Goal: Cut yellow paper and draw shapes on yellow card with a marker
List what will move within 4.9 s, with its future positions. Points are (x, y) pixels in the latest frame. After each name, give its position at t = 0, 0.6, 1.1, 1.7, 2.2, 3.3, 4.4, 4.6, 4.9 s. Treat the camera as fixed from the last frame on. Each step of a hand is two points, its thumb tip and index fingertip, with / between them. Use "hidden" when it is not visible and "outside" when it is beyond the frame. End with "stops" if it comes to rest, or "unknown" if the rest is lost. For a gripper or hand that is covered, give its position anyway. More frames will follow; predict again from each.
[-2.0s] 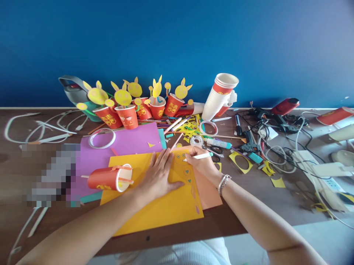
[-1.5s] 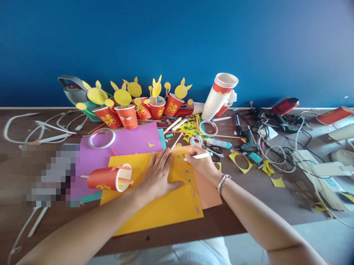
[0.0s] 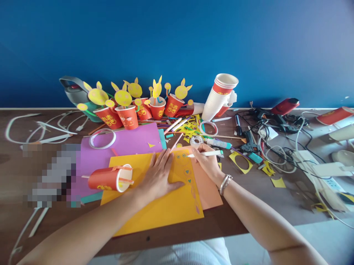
white marker with teal end: (206, 154) (200, 156) (199, 156) (199, 156) (200, 155) (202, 154) (197, 157) stops
right hand: (191, 149)/(198, 157) (187, 154)/(194, 158) (187, 155)/(194, 158) (187, 155)/(194, 158) (189, 154)/(195, 157) (190, 151)/(196, 156) (186, 155)/(193, 159) stops

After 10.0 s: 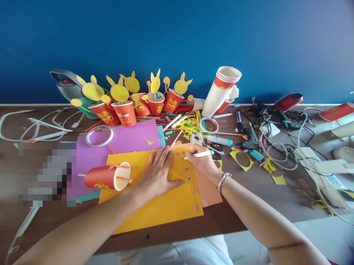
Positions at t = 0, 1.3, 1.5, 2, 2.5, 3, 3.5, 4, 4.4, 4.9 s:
white marker with teal end: (199, 155) (203, 152) (204, 152) (205, 153) (196, 157) (197, 157) (197, 157) (206, 151) (203, 152) (203, 152)

